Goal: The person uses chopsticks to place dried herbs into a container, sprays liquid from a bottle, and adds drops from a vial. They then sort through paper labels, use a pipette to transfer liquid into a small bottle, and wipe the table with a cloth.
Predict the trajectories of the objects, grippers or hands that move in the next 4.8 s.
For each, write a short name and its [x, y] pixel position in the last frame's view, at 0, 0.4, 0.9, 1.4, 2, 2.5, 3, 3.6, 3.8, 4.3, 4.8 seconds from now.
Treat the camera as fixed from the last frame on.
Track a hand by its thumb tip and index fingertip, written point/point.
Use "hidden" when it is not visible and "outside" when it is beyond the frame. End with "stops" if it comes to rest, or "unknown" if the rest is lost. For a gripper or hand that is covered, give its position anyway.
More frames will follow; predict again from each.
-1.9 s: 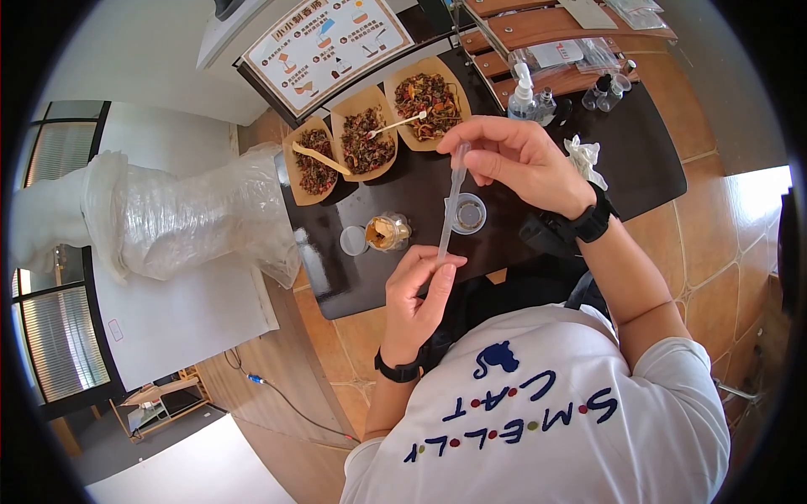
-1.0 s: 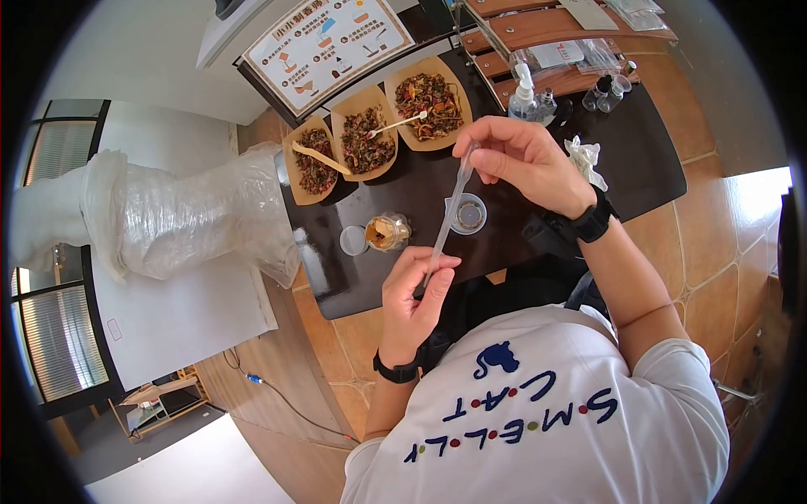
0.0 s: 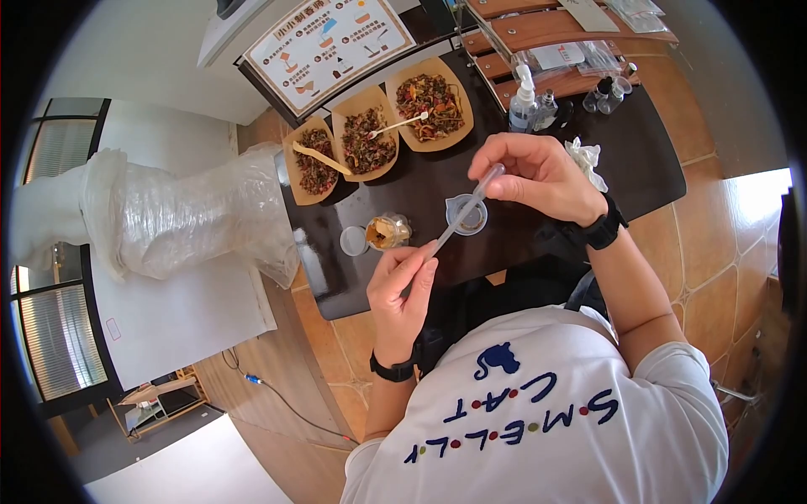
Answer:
clear plastic pipette: [462, 214] [462, 213] [460, 214] [460, 217] [464, 163] [479, 166] [469, 170] [448, 214] [449, 215] [451, 207] [457, 210]
right hand: [487, 187]/[478, 179] [488, 182]/[480, 177] [485, 190]/[473, 178] [486, 190]/[480, 184] [513, 136]/[500, 128] [529, 125]/[513, 122] [519, 130]/[503, 131] [479, 163]/[477, 178] [476, 166]/[474, 179] [485, 158]/[477, 171] [490, 161]/[477, 176]

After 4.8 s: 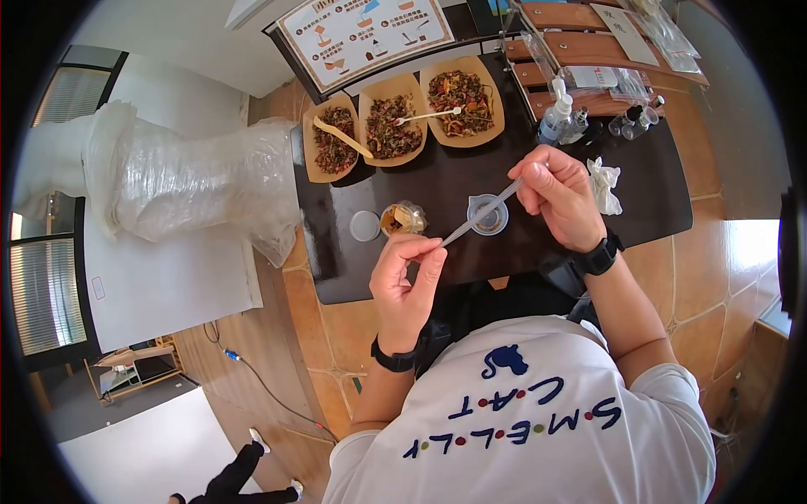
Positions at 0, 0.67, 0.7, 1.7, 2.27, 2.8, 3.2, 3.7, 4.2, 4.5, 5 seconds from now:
clear plastic pipette: [488, 208] [507, 207] [507, 207] [506, 189] [497, 198] [480, 203] [483, 210] [489, 201] [495, 197] [506, 184] [505, 204]
left hand: [440, 252]/[435, 243] [410, 252]/[409, 249] [410, 253]/[409, 250] [471, 227]/[466, 218] [467, 223]/[461, 211] [458, 221]/[451, 218] [475, 230]/[467, 220] [456, 231]/[449, 221] [446, 231]/[440, 226] [449, 233]/[432, 214] [497, 245]/[462, 179]
right hand: [528, 165]/[512, 178] [532, 163]/[523, 176] [533, 161]/[524, 175] [525, 158]/[524, 165] [515, 192]/[514, 188] [493, 208]/[489, 193] [496, 206]/[492, 197] [515, 187]/[504, 174] [529, 175]/[521, 174] [545, 164]/[536, 159] [516, 194]/[521, 181]

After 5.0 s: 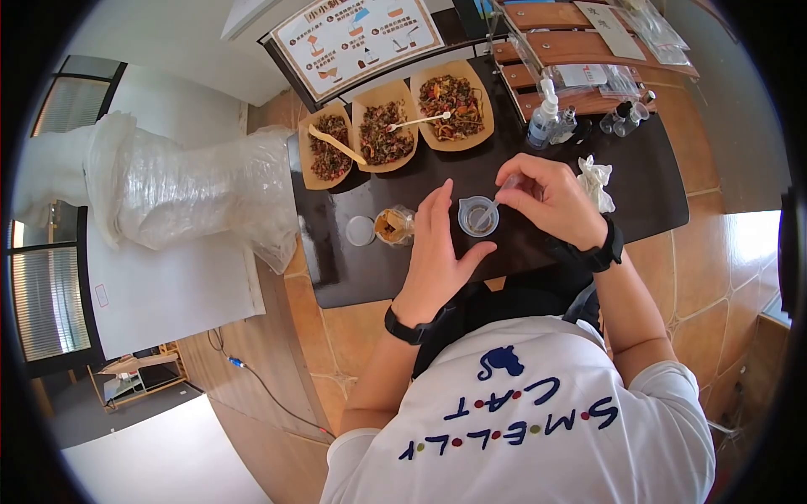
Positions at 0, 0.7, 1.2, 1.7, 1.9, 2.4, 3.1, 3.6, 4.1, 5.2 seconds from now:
small clear glass perfume bottle: [562, 127] [562, 127] [562, 127] [577, 141] [582, 181] [463, 262] [456, 270] [463, 269] [463, 269] [445, 273]
silver spray nozzle with dip tube: [570, 112] [570, 112] [570, 112] [586, 132] [606, 169] [485, 247] [474, 254] [485, 253] [515, 238] [542, 175]
left hand: [488, 246]/[450, 182] [481, 247]/[435, 184] [461, 259]/[423, 215] [455, 256]/[435, 223] [464, 265]/[435, 225] [489, 270]/[470, 243] [483, 273]/[464, 253] [488, 273]/[469, 254] [486, 276]/[467, 256] [471, 276]/[448, 259]
right hand: [504, 195]/[508, 182] [604, 143]/[609, 130] [574, 139]/[568, 106] [577, 151]/[581, 129] [586, 199]/[587, 168] [482, 269]/[508, 244] [483, 268]/[493, 244] [489, 268]/[493, 244] [520, 249]/[515, 236] [541, 185]/[541, 172]

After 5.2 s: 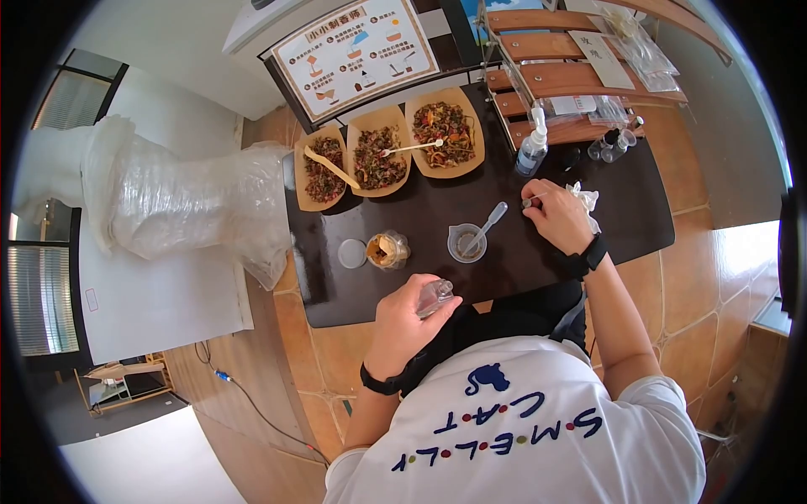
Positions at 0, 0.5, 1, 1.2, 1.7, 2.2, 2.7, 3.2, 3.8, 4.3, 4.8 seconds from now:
clear plastic pipette: [484, 229] [484, 229] [483, 228] [498, 217] [515, 234] [489, 226] [477, 239] [502, 239] [481, 259] [501, 229] [480, 241]
right hand: [528, 212]/[529, 200] [532, 236]/[535, 214] [492, 224]/[494, 214] [520, 210]/[519, 199] [552, 207]/[542, 198] [508, 223]/[506, 212] [488, 237]/[489, 233] [529, 219]/[525, 208] [507, 240]/[501, 233] [534, 202]/[532, 203] [492, 237]/[495, 230]

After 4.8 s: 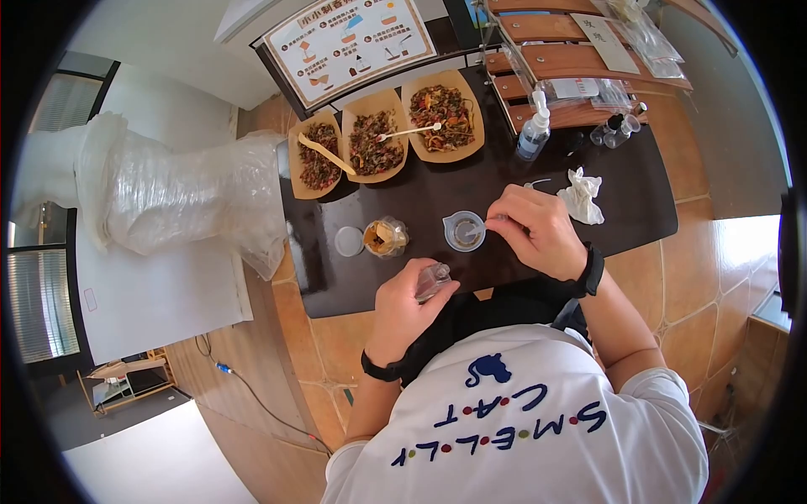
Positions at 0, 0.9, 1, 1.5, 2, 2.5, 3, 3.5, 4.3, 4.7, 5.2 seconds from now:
clear plastic pipette: [482, 227] [501, 230] [499, 236] [494, 236] [485, 225] [504, 228] [480, 250] [493, 220] [507, 232] stops
right hand: [494, 223]/[497, 216] [535, 209]/[529, 201] [532, 213]/[527, 205] [523, 210]/[522, 207] [499, 224]/[502, 215] [533, 212]/[529, 201] [505, 233]/[505, 229] [509, 209]/[510, 206] [541, 206]/[539, 202] [534, 209]/[530, 204] [534, 200]/[529, 196]

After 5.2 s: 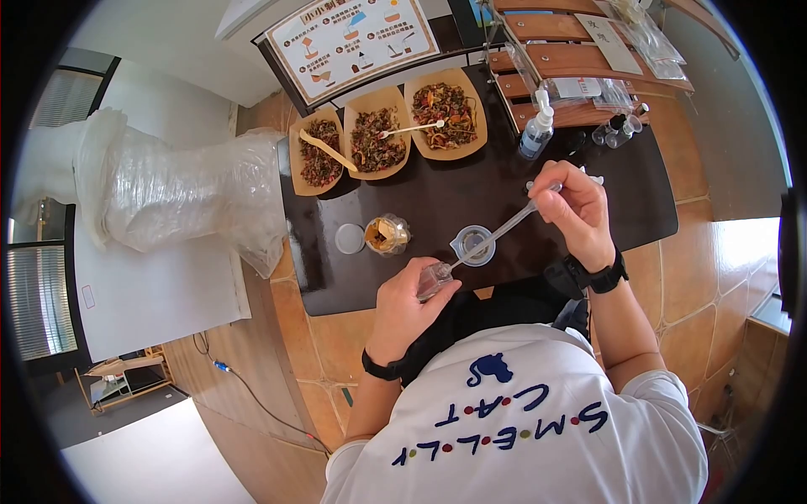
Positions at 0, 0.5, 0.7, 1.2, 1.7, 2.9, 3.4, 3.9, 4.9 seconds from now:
clear plastic pipette: [506, 228] [496, 235] [493, 248] [503, 227] [512, 217] [494, 228] [490, 236] [508, 219] [504, 226]
left hand: [458, 285]/[435, 266] [459, 286]/[438, 266] [460, 286]/[439, 266] [463, 285]/[441, 265] [466, 285]/[450, 256] [455, 279]/[438, 252] stops
right hand: [538, 197]/[534, 194] [526, 206]/[525, 205] [513, 226]/[521, 231] [536, 204]/[531, 201] [544, 194]/[540, 190] [508, 221]/[514, 213] [502, 231]/[508, 223] [536, 206]/[539, 198] [526, 211]/[528, 210]

